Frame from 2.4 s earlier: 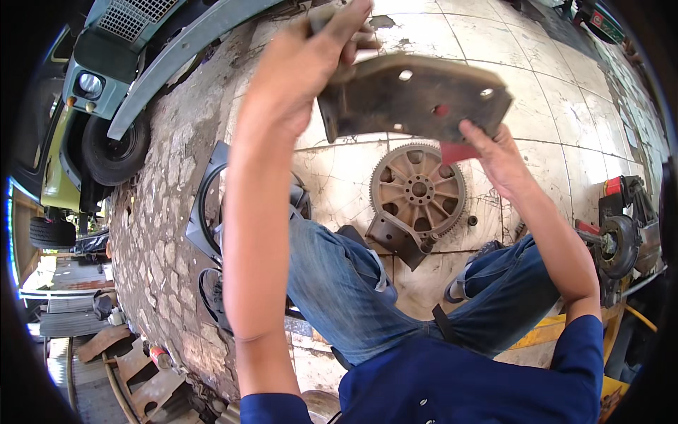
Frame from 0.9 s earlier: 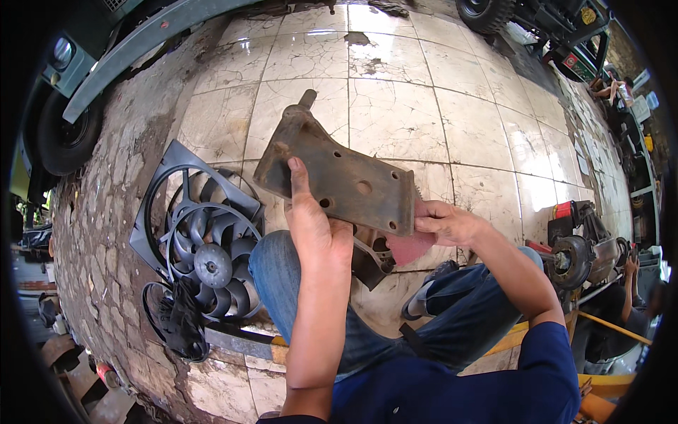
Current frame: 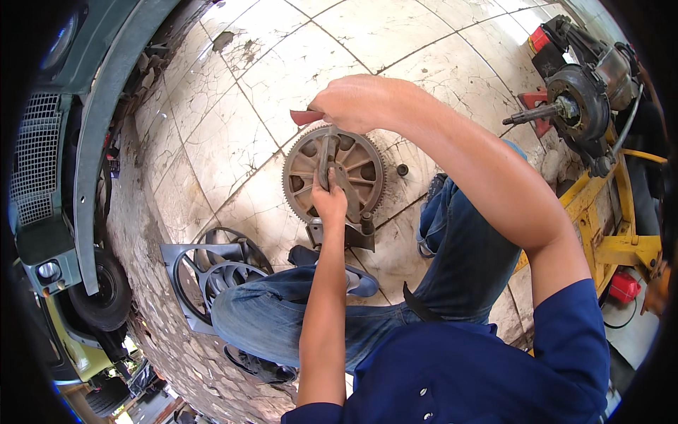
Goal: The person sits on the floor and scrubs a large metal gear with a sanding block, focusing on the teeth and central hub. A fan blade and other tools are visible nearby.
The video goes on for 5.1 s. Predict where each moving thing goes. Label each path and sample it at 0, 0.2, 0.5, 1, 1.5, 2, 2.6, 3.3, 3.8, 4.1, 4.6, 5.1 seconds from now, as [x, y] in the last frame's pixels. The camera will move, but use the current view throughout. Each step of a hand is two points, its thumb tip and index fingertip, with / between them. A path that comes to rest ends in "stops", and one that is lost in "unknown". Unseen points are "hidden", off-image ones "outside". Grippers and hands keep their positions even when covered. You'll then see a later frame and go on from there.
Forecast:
rusty metal bracket with holes and pin: [327, 159] [334, 167] [327, 172] [302, 169] [311, 188] [311, 194] [324, 183] [323, 179] [320, 181] [323, 190] [325, 187] [335, 186]
red sandpaper with grey backing: [305, 117] [299, 127] [302, 144] [294, 208] [302, 176] [299, 187] [309, 175] [316, 175] [311, 192] [312, 195] [315, 217] [327, 211]
left hand: [329, 174]/[325, 165] [331, 193]/[324, 168] [327, 187]/[316, 173] [311, 193]/[305, 179] [310, 188]/[304, 176] [309, 192]/[302, 179] [320, 178]/[311, 168] [324, 182]/[313, 167] [319, 190]/[312, 173] [324, 202]/[314, 182] [329, 202]/[320, 187] [334, 210]/[327, 194]
right hand: [331, 120]/[335, 118] [329, 126]/[330, 124] [332, 146]/[319, 142] [319, 204]/[287, 204] [322, 178]/[293, 174] [317, 185]/[292, 178] [337, 175]/[304, 168] [342, 179]/[310, 168] [333, 193]/[304, 182] [336, 196]/[304, 186] [332, 208]/[303, 205] [343, 209]/[315, 205]

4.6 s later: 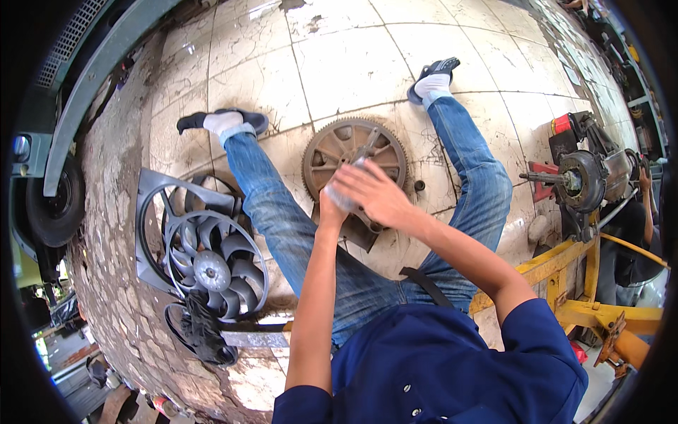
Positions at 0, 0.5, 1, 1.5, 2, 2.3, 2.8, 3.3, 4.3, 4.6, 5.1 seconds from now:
rusty metal bracket with holes and pin: [353, 172] [362, 175] [348, 180] [348, 177] [340, 183] [348, 189] [348, 186] [362, 187] [356, 188] stops
red sandpaper with grey backing: [343, 194] [356, 192] [350, 193] [356, 193] [349, 198] [357, 189] [361, 169] [381, 154] [385, 151] [397, 144] [394, 144]
left hand: [351, 188]/[348, 170] [351, 197]/[351, 180] [346, 195]/[343, 182] [346, 194]/[342, 177] [342, 199]/[338, 178] [347, 202]/[341, 181] [346, 196]/[338, 180] [349, 204]/[352, 178] [343, 206]/[345, 181] stops
right hand: [362, 191]/[337, 177] [371, 197]/[349, 182] [363, 200]/[340, 185] [367, 201]/[345, 187] [362, 199]/[340, 187] [369, 196]/[349, 184] [378, 173]/[352, 163] [395, 163]/[367, 149] [391, 169]/[374, 154] [390, 166]/[371, 152] [390, 168]/[365, 153]

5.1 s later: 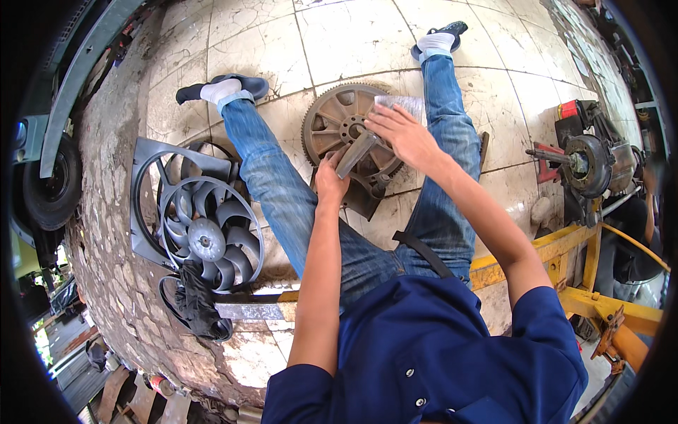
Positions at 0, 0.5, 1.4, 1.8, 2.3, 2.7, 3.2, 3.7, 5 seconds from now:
red sandpaper with grey backing: [400, 108] [391, 107] [396, 132] [396, 114] [396, 113] stops
right hand: [396, 132]/[370, 115] [408, 130]/[388, 99] [396, 130]/[389, 113] [402, 127]/[390, 109] [404, 125]/[391, 110] [404, 124]/[390, 109] [404, 123]/[389, 109] [402, 124]/[390, 109] [393, 111]/[387, 108]

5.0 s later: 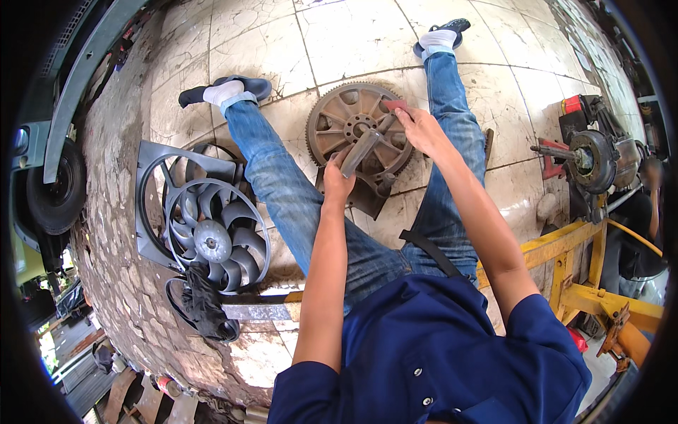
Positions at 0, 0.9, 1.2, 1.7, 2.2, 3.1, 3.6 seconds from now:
right hand: [397, 109]/[391, 106] [402, 108]/[392, 105] [396, 108]/[392, 106] [389, 109]/[400, 120] [389, 111]/[399, 120] [391, 113]/[394, 119] [392, 115]/[389, 116]

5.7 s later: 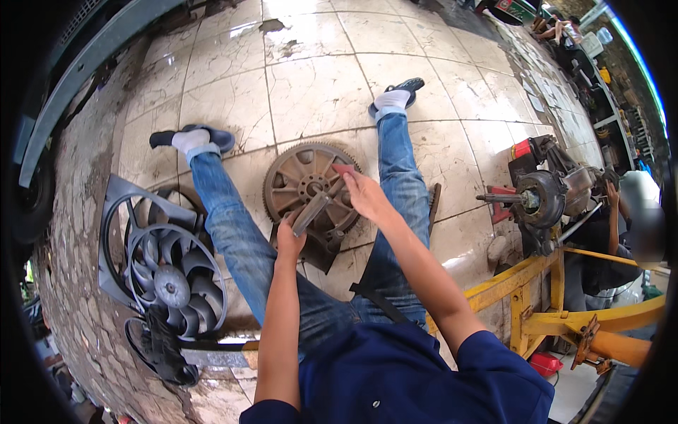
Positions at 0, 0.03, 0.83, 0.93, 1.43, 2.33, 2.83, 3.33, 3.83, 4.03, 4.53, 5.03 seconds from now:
right hand: [345, 175]/[338, 167] [347, 176]/[340, 168] [347, 173]/[347, 171] [348, 172]/[346, 170] [347, 166]/[343, 169] [340, 179]/[337, 166] [333, 187]/[329, 176] [341, 179]/[337, 167] [333, 190]/[328, 178] [339, 176]/[336, 166] [344, 168]/[337, 161] [347, 167]/[340, 160]

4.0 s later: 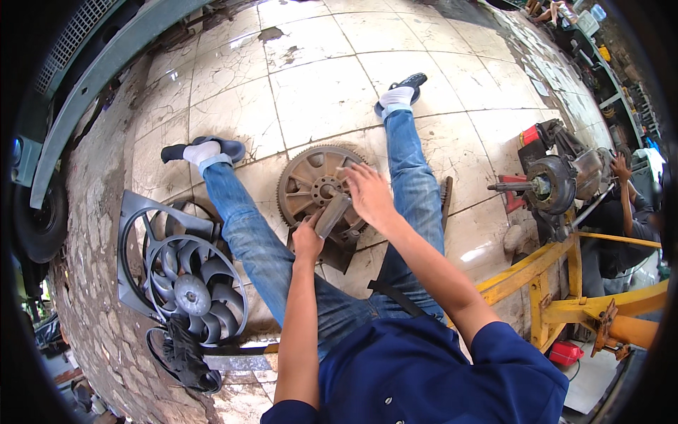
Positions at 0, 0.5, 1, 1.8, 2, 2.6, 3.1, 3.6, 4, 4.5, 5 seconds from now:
right hand: [351, 179]/[347, 169] [355, 171]/[348, 164] [358, 169]/[351, 163] [349, 169]/[354, 177] [349, 169]/[352, 175] [354, 169]/[349, 169] [354, 166]/[349, 168] [354, 165]/[349, 162] [358, 171]/[353, 169] stops

